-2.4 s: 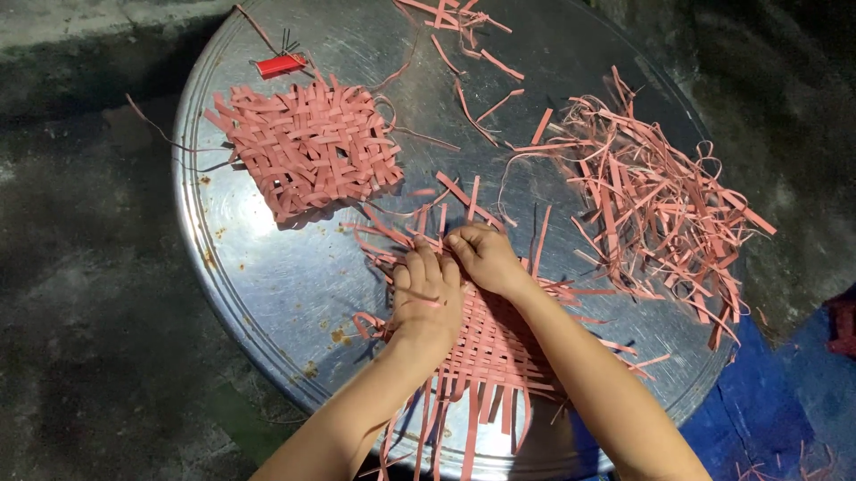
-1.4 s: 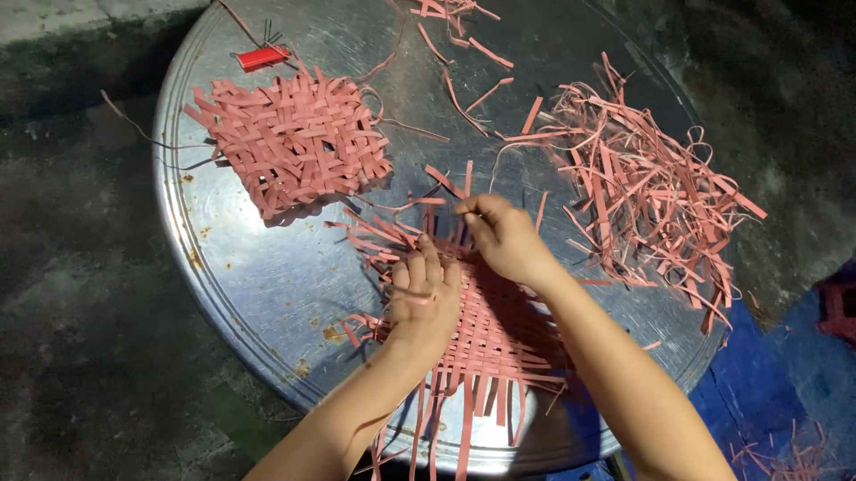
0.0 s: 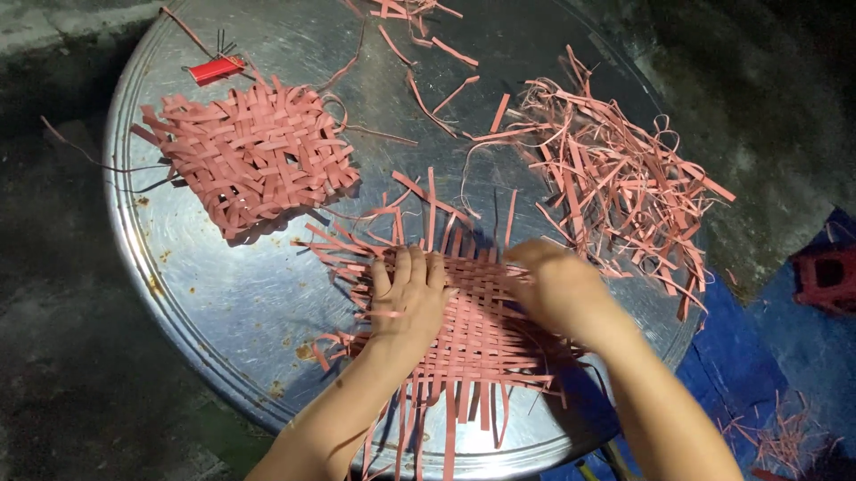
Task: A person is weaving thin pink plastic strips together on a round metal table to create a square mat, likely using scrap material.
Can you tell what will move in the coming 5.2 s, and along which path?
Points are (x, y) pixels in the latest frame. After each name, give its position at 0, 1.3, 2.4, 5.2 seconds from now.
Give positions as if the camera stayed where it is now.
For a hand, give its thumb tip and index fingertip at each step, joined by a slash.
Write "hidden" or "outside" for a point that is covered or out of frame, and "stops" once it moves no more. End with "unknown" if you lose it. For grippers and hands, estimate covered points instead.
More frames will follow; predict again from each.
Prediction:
partly woven pink mat with long loose ends: (452, 318) (443, 308) (439, 299) (439, 299)
left hand: (452, 291)/(432, 256) (454, 287)/(432, 251) (428, 423)/(418, 425) (393, 430)/(403, 427)
right hand: (506, 283)/(508, 261) (588, 174)/(593, 168) (565, 245)/(561, 216) (620, 399)/(604, 388)

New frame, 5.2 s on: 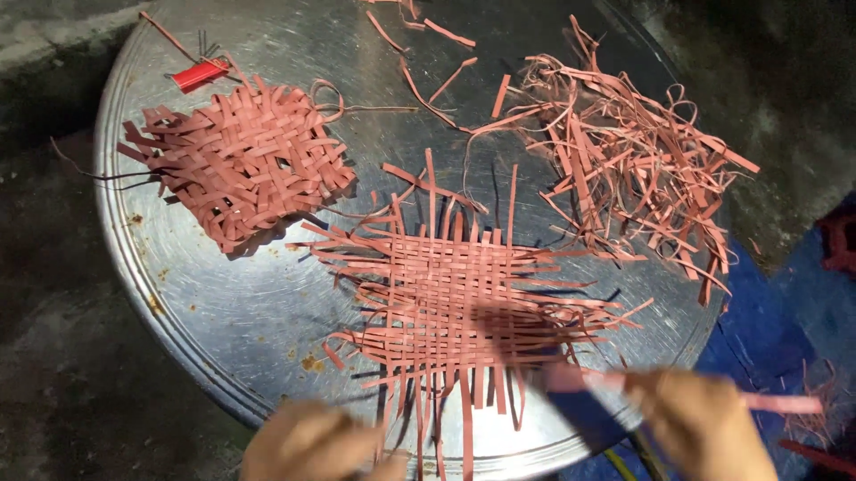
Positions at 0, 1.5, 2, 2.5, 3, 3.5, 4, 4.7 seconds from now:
thin pink plastic strip: (675, 390) (503, 212) (497, 227) (497, 226) (503, 216) (492, 204) (525, 132) (619, 114)
left hand: (393, 465)/(403, 460) (508, 327)/(492, 267) (509, 326)/(491, 268) (507, 325)/(490, 267) (467, 249)/(471, 242) (500, 297)/(484, 250) stops
right hand: (637, 402)/(620, 389) (513, 213)/(508, 219) (504, 223)/(496, 225) (505, 222)/(498, 231) (509, 213)/(507, 221) (483, 223)/(486, 207) (526, 152)/(529, 139) (622, 130)/(626, 114)

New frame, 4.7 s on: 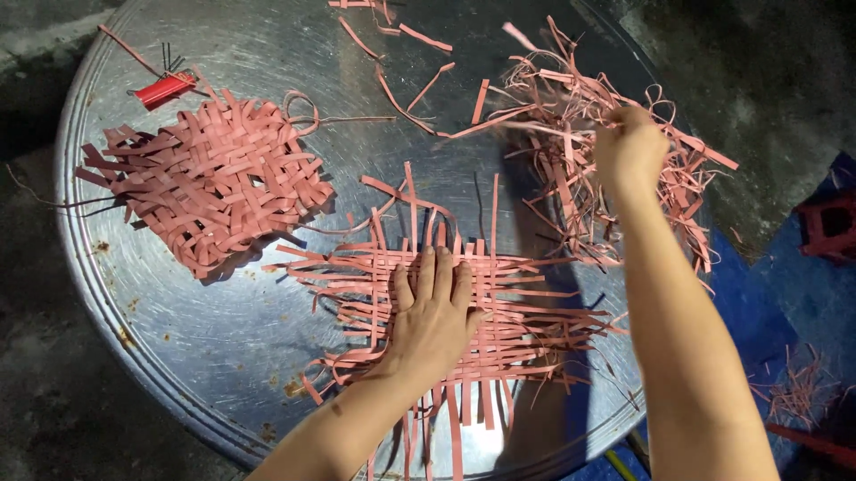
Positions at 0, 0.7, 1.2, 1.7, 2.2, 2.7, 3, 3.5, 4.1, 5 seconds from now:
thin pink plastic strip: (599, 120) (700, 104) (499, 222) (450, 229) (531, 109) (642, 160) (654, 170) (652, 140) (481, 238) (477, 241)
right hand: (603, 136)/(607, 120) (723, 126)/(710, 118) (512, 224)/(504, 229) (448, 228)/(451, 223) (545, 121)/(543, 109) (645, 171)/(642, 173) (661, 181)/(658, 187) (661, 154)/(661, 155) (488, 233)/(485, 235) (484, 236)/(479, 242)

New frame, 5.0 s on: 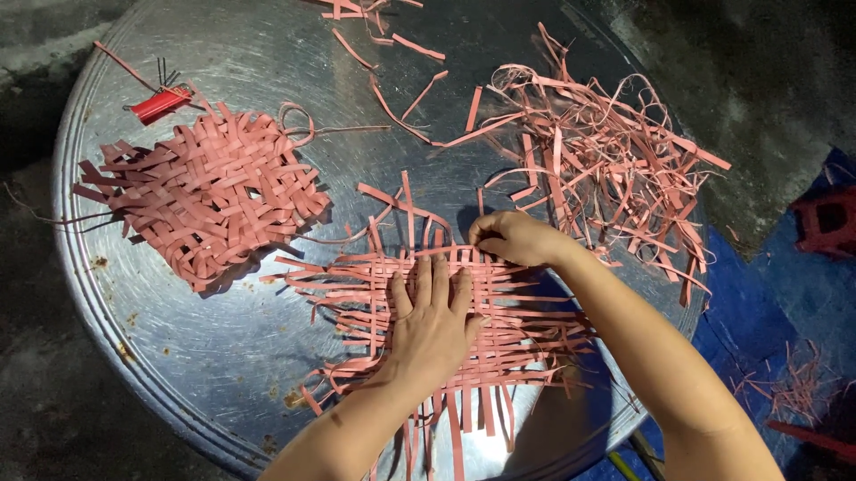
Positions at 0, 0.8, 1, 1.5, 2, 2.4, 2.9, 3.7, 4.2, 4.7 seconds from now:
thin pink plastic strip: (473, 247) (476, 250) (475, 252) (480, 260) (487, 261) (494, 262) (489, 261) (489, 262) (468, 263) (464, 262)
left hand: (484, 319)/(464, 276) (483, 319)/(459, 272) (484, 320)/(460, 274) (484, 322)/(455, 272) (485, 324)/(470, 277) (487, 321)/(469, 279) (487, 319)/(469, 278) (487, 320)/(467, 278) (487, 321)/(465, 286) (479, 318)/(452, 297)
right hand: (480, 242)/(475, 248) (486, 240)/(481, 252) (481, 242)/(475, 252) (489, 257)/(480, 249) (494, 260)/(493, 245) (511, 260)/(509, 249) (494, 256)/(496, 251) (497, 260)/(499, 247) (460, 263)/(452, 255) (450, 264)/(451, 256)

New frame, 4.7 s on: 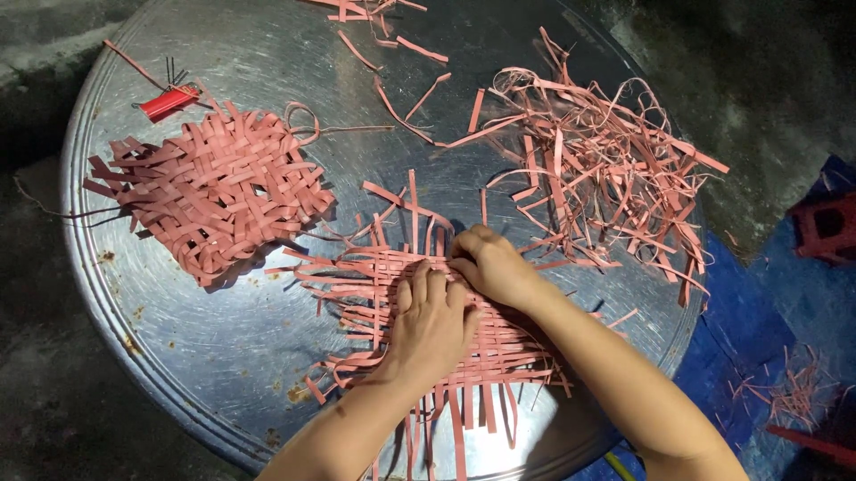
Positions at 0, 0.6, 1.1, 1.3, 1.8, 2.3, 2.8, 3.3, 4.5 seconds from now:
left hand: (480, 315)/(454, 294) (436, 277)/(438, 257) (449, 271)/(455, 259) (450, 247)/(447, 244) (455, 241)/(455, 238) (456, 235)/(445, 236) (464, 240)/(462, 237) (478, 268)/(480, 268) (420, 271)/(434, 261)
right hand: (452, 262)/(453, 254) (461, 255)/(459, 249) (458, 257)/(460, 252) (461, 260)/(463, 252) (468, 257)/(464, 250) (465, 255)/(462, 245) (466, 254)/(467, 249) (473, 266)/(463, 250) (447, 249)/(441, 233)

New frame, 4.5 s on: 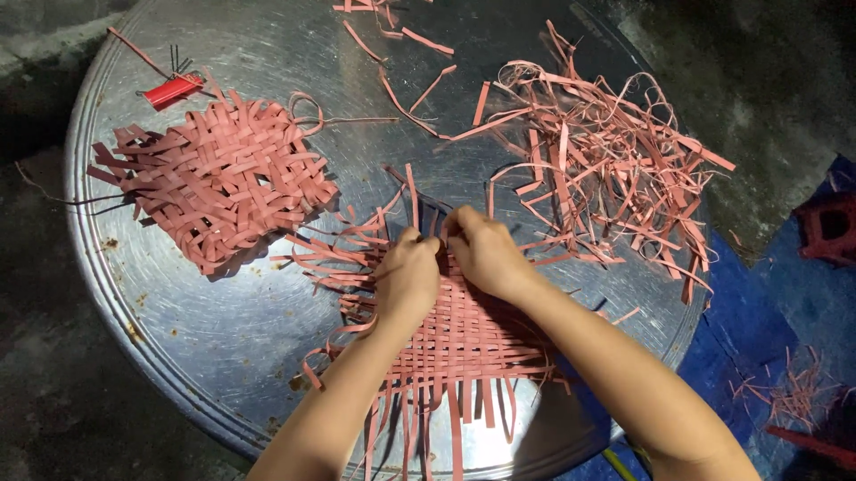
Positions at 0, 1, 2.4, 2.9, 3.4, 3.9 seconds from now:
left hand: (424, 264)/(438, 254) (436, 248)/(427, 230) (443, 260)/(445, 261) (412, 254)/(417, 238) (404, 253)/(406, 248) (392, 258)/(389, 253)
right hand: (451, 242)/(446, 226) (446, 246)/(444, 238) (443, 246)/(446, 241) (446, 252)/(442, 243) (439, 245)/(432, 230) (410, 244)/(407, 238)

